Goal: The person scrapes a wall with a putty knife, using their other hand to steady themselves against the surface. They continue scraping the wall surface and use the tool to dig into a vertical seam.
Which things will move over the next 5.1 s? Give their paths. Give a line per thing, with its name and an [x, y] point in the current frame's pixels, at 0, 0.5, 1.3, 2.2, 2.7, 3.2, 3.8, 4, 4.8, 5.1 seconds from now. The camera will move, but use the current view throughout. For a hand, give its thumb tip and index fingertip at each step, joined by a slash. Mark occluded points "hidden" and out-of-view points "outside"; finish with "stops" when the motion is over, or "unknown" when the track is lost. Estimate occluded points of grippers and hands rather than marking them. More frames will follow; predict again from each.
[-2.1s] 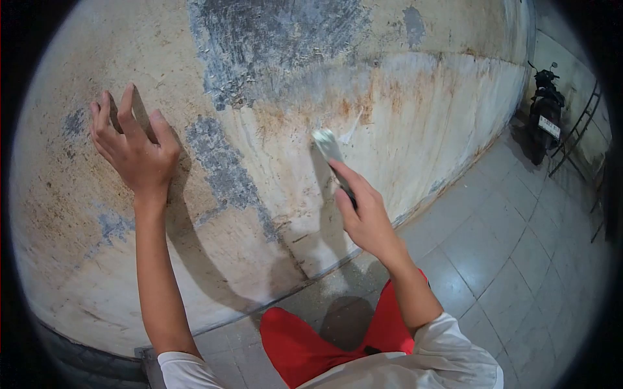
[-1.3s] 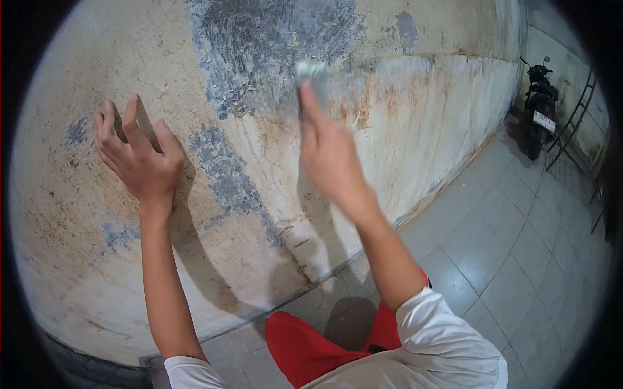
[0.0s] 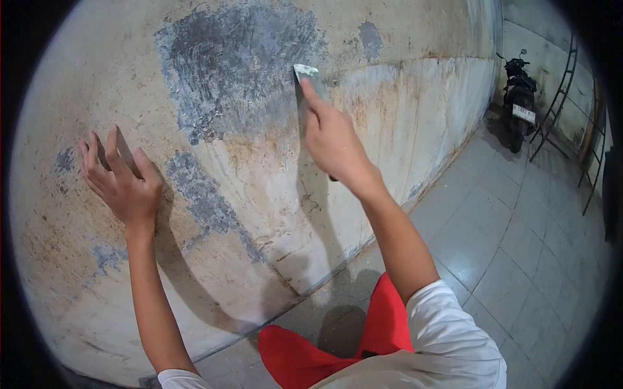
metal putty knife with black handle: [314, 105] [334, 69] [333, 54] [341, 51] [227, 116] [206, 145] [195, 138] [192, 128] [186, 130] [193, 124]
right hand: [313, 97]/[309, 71] [329, 64]/[325, 45] [325, 52]/[323, 33] [331, 48]/[327, 30] [237, 154]/[216, 107] [214, 172]/[190, 127] [202, 175]/[184, 129] [196, 161]/[182, 111] [187, 150]/[174, 109] [190, 141]/[182, 100]

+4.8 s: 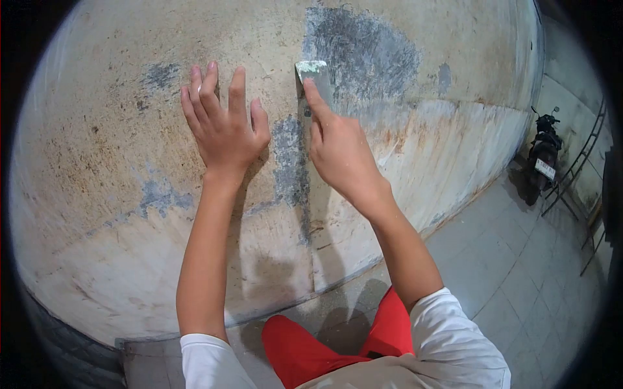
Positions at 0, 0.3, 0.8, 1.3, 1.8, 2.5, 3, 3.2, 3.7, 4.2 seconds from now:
metal putty knife with black handle: [319, 100] [325, 98] [334, 65] [394, 265] [400, 228] [402, 201] [407, 188] [411, 186] [412, 184] [417, 176]
right hand: [316, 116]/[312, 78] [320, 110]/[319, 74] [324, 79]/[326, 47] [394, 269]/[387, 249] [407, 240]/[402, 234] [408, 221]/[409, 198] [411, 207]/[408, 218] [415, 205]/[413, 218] [415, 202]/[414, 214] [420, 195]/[417, 206]

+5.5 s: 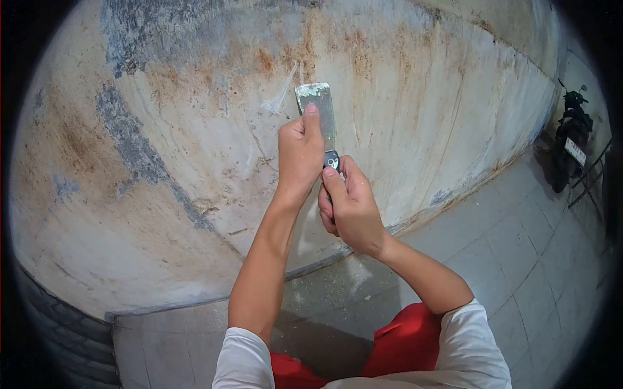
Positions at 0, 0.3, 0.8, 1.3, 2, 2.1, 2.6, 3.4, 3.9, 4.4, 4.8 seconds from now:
metal putty knife with black handle: [326, 142] [326, 136] [330, 109] [334, 147] [327, 138] [327, 134] [343, 117] [333, 135] [331, 125] [353, 116] [332, 145]
left hand: [313, 102]/[314, 140] [312, 95]/[316, 132] [312, 63]/[325, 103] [320, 109]/[324, 144] [310, 98]/[313, 135] [310, 93]/[313, 131] [305, 89]/[310, 132] [315, 101]/[320, 132] [311, 86]/[316, 120] [317, 97]/[322, 135] [316, 103]/[321, 138]
right hand: [326, 165]/[326, 177] [323, 159]/[323, 170] [338, 125]/[325, 144] [331, 172]/[337, 172] [327, 159]/[327, 165] [326, 156]/[326, 161] [345, 143]/[341, 154] [335, 158]/[329, 157] [331, 145]/[326, 144] [353, 144]/[350, 151] [333, 165]/[331, 163]

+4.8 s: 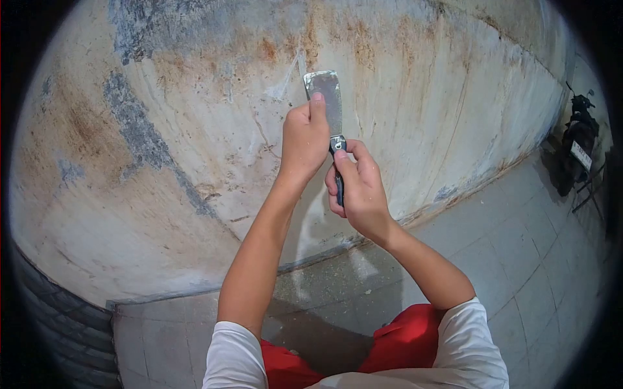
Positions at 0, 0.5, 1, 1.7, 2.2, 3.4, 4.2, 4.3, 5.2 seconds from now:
metal putty knife with black handle: [333, 131] [332, 126] [343, 108] [331, 126] [332, 113] [331, 132] [333, 126] [331, 130] [336, 123]
left hand: [318, 91]/[323, 125] [319, 89]/[319, 124] [318, 70]/[326, 109] [319, 89]/[321, 122] [319, 74]/[322, 109] [319, 90]/[320, 124] [319, 79]/[322, 114] [317, 87]/[319, 123] [322, 83]/[326, 120]
right hand: [333, 151]/[332, 149] [331, 142]/[327, 149] [350, 124]/[340, 133] [328, 155]/[325, 144] [328, 138]/[324, 131] [334, 151]/[324, 143] [336, 140]/[325, 140] [333, 147]/[322, 146] [339, 140]/[329, 148]

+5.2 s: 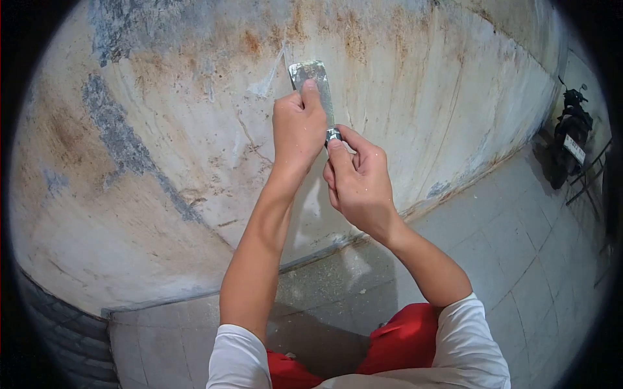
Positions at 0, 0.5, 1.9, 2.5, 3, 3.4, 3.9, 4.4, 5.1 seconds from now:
metal putty knife with black handle: [326, 121] [332, 122] [315, 106] [304, 116] [302, 86] [298, 107] [296, 135] [327, 250] [289, 240]
left hand: [310, 77]/[315, 117] [316, 75]/[322, 112] [298, 63]/[303, 103] [285, 71]/[296, 111] [281, 40]/[294, 81] [280, 61]/[287, 102] [273, 91]/[294, 133] [308, 300]/[301, 292] [300, 274]/[296, 262]
right hand: [329, 139]/[319, 148] [338, 139]/[327, 133] [320, 126]/[309, 128] [308, 134]/[304, 125] [306, 105]/[296, 109] [298, 124]/[288, 129] [302, 162]/[300, 153] [340, 256]/[337, 243] [302, 248]/[304, 231]

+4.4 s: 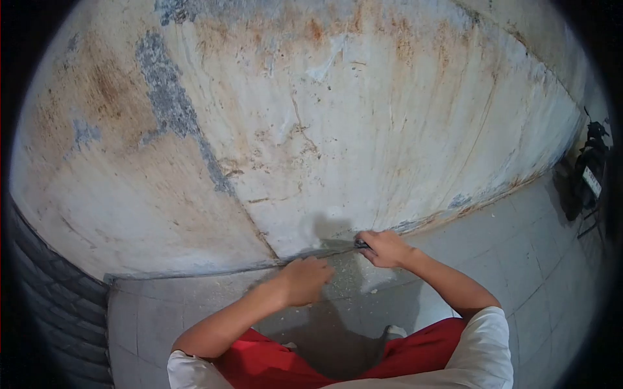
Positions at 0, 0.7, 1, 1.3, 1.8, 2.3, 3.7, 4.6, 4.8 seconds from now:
metal putty knife with black handle: [350, 241] [318, 224] [288, 223] [284, 223] [304, 182] [287, 158] [329, 195] [346, 155] [350, 106]
left hand: [326, 286]/[321, 278] [325, 258]/[320, 247] [299, 233]/[300, 240] [290, 234]/[293, 237] [298, 237]/[303, 233] [314, 239]/[316, 234] [313, 297]/[314, 288] [324, 297]/[324, 286] [326, 299]/[324, 289]
right hand: [363, 249]/[361, 236] [329, 234]/[334, 217] [308, 243]/[304, 219] [299, 248]/[290, 220] [310, 213]/[297, 179] [301, 193]/[278, 152] [329, 214]/[317, 178] [350, 178]/[341, 137] [346, 147]/[341, 103]

